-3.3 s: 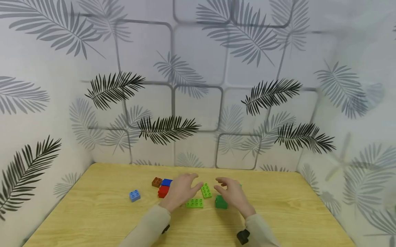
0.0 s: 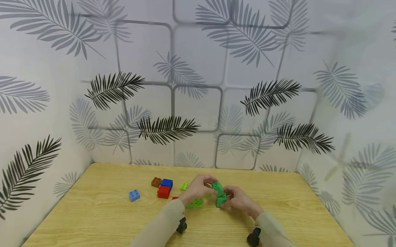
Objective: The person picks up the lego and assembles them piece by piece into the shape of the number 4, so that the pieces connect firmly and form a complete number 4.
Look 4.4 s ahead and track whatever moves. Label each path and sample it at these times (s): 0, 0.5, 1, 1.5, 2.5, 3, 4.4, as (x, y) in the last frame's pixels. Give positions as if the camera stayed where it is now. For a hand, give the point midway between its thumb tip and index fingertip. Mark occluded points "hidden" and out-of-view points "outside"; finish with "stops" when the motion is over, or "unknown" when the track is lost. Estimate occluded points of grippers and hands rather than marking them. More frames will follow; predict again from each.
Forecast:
left hand: (218, 182) (223, 185) (224, 188) (220, 191) (219, 189) (209, 183) (201, 188)
right hand: (219, 192) (218, 192) (218, 193) (220, 185) stops

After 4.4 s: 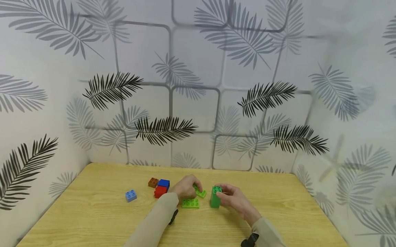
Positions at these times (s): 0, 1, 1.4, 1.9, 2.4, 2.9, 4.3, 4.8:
long lime green plate: (200, 191) (202, 189) (207, 183) (213, 186) (214, 189) (214, 187) (211, 188) (211, 188)
left hand: (198, 189) (203, 185) (208, 180) (213, 181) (218, 183) (218, 181) (217, 184) (204, 187)

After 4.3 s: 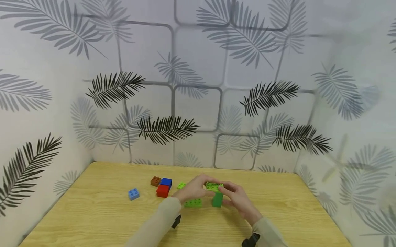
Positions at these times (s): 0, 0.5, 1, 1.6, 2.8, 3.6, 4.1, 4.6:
long lime green plate: (193, 203) (193, 203) (195, 202) (194, 197) (203, 183) (207, 183) stops
left hand: (219, 183) (206, 186) (197, 196) (197, 192) (210, 178) (214, 178) stops

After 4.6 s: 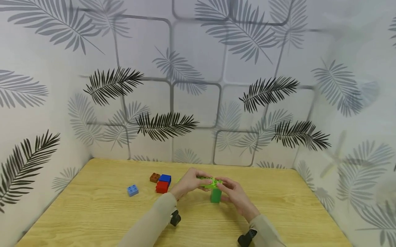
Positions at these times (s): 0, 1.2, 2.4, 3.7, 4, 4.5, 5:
small flat red plate: (175, 198) (175, 198) (176, 197) (199, 189) stops
left hand: (213, 175) (195, 178) (182, 194) (204, 179) (206, 179) (205, 178) (205, 175)

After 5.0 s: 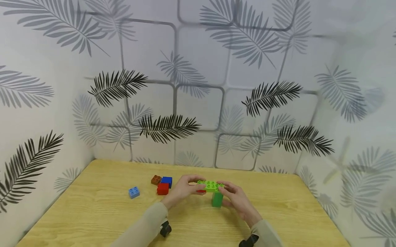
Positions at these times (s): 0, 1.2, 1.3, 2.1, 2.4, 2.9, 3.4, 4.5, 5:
small lime green square plate: hidden hidden hidden hidden hidden (184, 184) (183, 193) (183, 195) (185, 196)
left hand: (206, 179) (205, 177) (205, 177) (197, 174) (191, 175) (190, 181) (186, 190) (186, 192) (190, 192)

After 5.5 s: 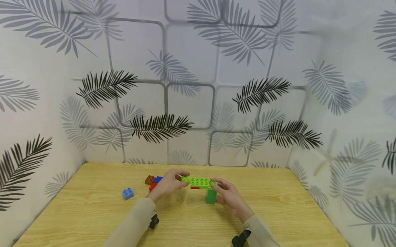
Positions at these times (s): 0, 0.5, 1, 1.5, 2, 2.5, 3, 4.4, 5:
small lime green square plate: (186, 179) (191, 174) (205, 179) (210, 180) stops
left hand: (191, 175) (195, 170) (207, 173) (212, 176) (213, 178) (213, 178) (213, 178) (212, 179) (200, 177)

